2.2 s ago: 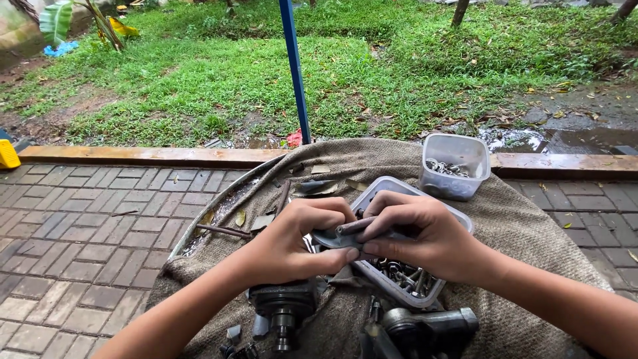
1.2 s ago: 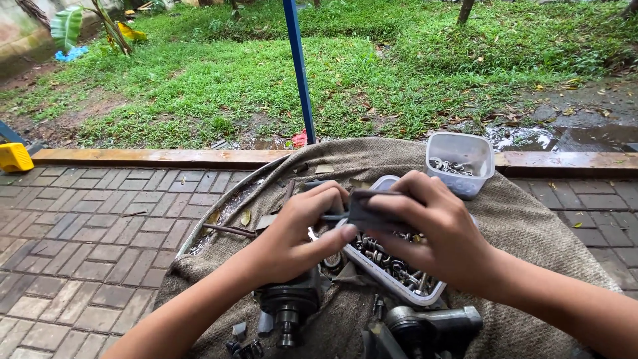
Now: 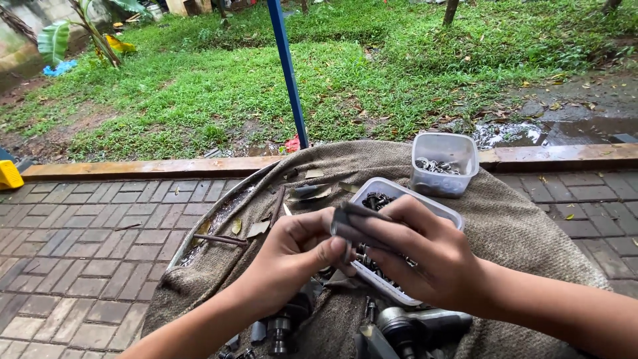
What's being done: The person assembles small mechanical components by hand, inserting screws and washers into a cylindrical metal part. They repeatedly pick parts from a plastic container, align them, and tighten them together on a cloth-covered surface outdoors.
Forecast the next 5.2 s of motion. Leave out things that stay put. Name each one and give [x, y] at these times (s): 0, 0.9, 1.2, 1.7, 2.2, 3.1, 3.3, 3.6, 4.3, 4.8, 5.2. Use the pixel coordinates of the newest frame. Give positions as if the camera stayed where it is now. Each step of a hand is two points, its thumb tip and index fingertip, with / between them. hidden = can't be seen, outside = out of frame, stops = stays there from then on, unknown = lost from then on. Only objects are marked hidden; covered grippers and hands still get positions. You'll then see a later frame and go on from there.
large metal washer: [341, 244] [347, 244] [354, 245] [360, 245] [358, 244] [349, 236] [337, 229] [331, 227] [325, 224] [328, 223] [343, 239]
rolled sandpaper sheet: [371, 229] [367, 220] [371, 218] [351, 216] [354, 219] [372, 205] [376, 217] [363, 232] [338, 276] [369, 239] [375, 261]
left hand: [343, 245]/[349, 248] [351, 241]/[370, 230] [354, 251]/[349, 256] [359, 258]/[370, 235] [367, 261]/[356, 247] [354, 240]/[338, 247] [344, 235]/[336, 238] [339, 234]/[332, 239] [330, 227]/[328, 231] [328, 215]/[333, 224] [353, 240]/[353, 252]
right hand: [371, 251]/[359, 215] [373, 240]/[353, 213] [370, 243]/[347, 209] [353, 262]/[355, 213] [351, 265]/[357, 219] [365, 230]/[363, 211] [377, 233]/[373, 226] [376, 238]/[364, 221] [341, 305]/[336, 260] [382, 222]/[390, 210] [366, 249]/[376, 217]

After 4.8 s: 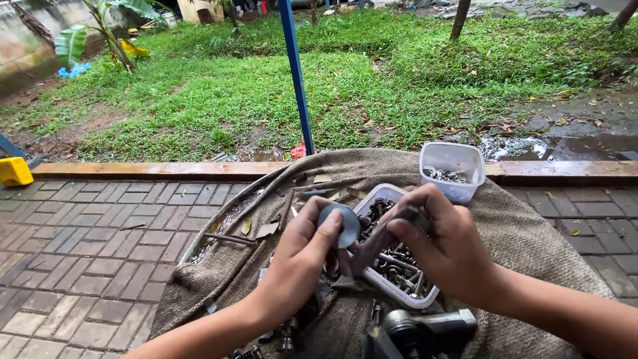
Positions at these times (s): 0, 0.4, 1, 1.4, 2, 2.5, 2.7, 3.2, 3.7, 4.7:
large metal washer: [339, 225] [354, 240] [359, 250] [355, 250] [354, 250] [358, 252] [353, 242] [347, 227] [345, 224] [342, 224]
rolled sandpaper sheet: [379, 241] [384, 263] [389, 290] [390, 281] [385, 291] [385, 283] [380, 275] [360, 247] [360, 252] [356, 257]
left hand: [339, 217]/[344, 227] [364, 242]/[363, 254] [361, 240]/[347, 263] [358, 236]/[349, 258] [363, 244]/[349, 265] [367, 244]/[359, 260] [359, 236]/[354, 245] [351, 228]/[354, 230] [347, 224]/[349, 222] [346, 223]/[348, 220]
right hand: [392, 225]/[399, 215] [375, 252]/[386, 220] [373, 258]/[374, 249] [384, 244]/[383, 233] [371, 260]/[376, 249] [371, 248]/[380, 243] [371, 244]/[374, 234] [372, 240]/[375, 211] [370, 243]/[380, 220] [370, 247]/[378, 229]

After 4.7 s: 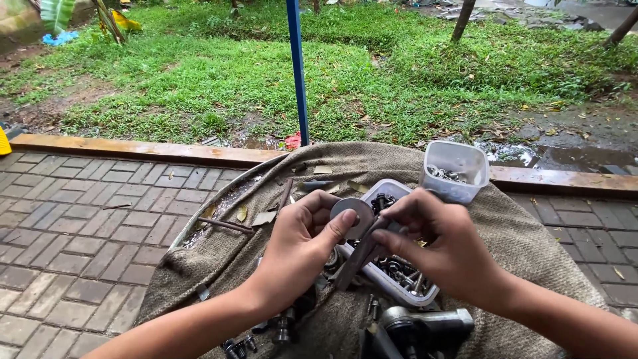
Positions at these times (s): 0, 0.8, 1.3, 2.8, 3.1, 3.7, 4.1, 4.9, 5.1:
rolled sandpaper sheet: [362, 252] [363, 258] [363, 259] [362, 272] [377, 235] [369, 261] [369, 267] [372, 251] [369, 262]
left hand: [355, 217]/[356, 214] [360, 224]/[359, 226] [360, 225]/[360, 225] [359, 221]/[361, 221] [347, 207]/[352, 202] [361, 225]/[364, 219] [361, 224]/[364, 217] [367, 228]/[356, 235] [364, 225]/[359, 228]
right hand: [377, 243]/[386, 225] [375, 242]/[392, 236] [375, 243]/[390, 236] [371, 254]/[385, 248] [393, 223]/[407, 214] [378, 240]/[390, 231] [376, 243]/[391, 233] [388, 223]/[399, 217] [382, 235]/[394, 224]

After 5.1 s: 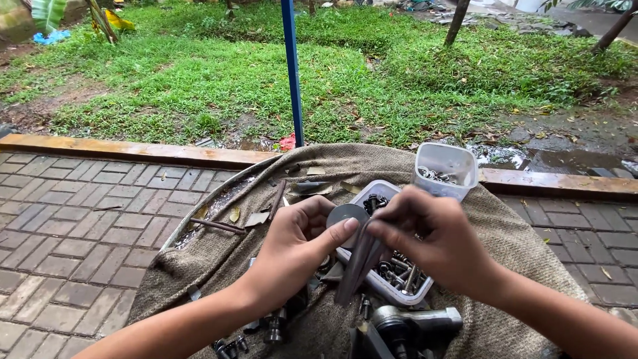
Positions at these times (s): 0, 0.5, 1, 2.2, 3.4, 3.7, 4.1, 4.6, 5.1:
large metal washer: [348, 224] [343, 218] [340, 213] [342, 217] [336, 209] [342, 217] [353, 232] [354, 241] [360, 243]
rolled sandpaper sheet: [361, 261] [378, 221] [369, 251] [383, 233] [370, 240] [392, 251] [376, 249] [378, 270] [385, 268]
left hand: [356, 225]/[351, 228] [349, 218]/[347, 218] [347, 215]/[348, 210] [350, 218]/[346, 217] [340, 210]/[341, 209] [350, 219]/[348, 215] [365, 240]/[361, 231] [366, 251]/[369, 242] [361, 244]/[350, 268]
right hand: [373, 235]/[385, 224] [390, 206]/[399, 204] [382, 230]/[385, 211] [392, 210]/[396, 198] [371, 256]/[348, 234] [417, 212]/[409, 199] [386, 227]/[390, 208] [370, 240]/[380, 244] [383, 236]/[387, 253]

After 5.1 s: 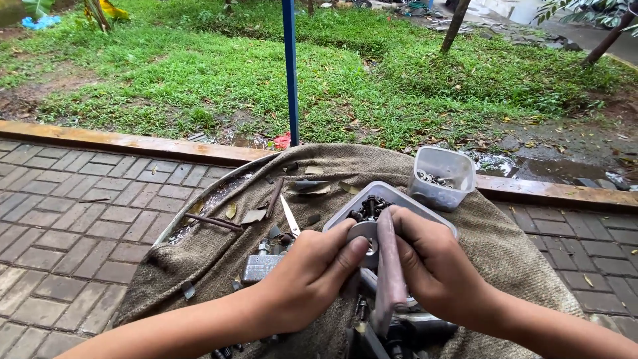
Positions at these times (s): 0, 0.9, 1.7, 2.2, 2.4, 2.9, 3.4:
large metal washer: [365, 243] [364, 254] [364, 251] [349, 184] [348, 150] hidden hidden
rolled sandpaper sheet: [389, 269] [389, 265] [384, 263] [366, 204] [363, 181] [364, 121] [359, 163]
left hand: [366, 245]/[354, 268] [372, 265]/[349, 279] [370, 250]/[358, 272] [353, 177]/[360, 187] [360, 136]/[358, 138] [368, 104]/[361, 110] [365, 172]/[353, 167]
right hand: [388, 237]/[390, 254] [375, 247]/[377, 258] [384, 233]/[377, 243] [376, 186]/[384, 190] [378, 162]/[382, 156] [368, 116]/[377, 110] [363, 161]/[370, 160]

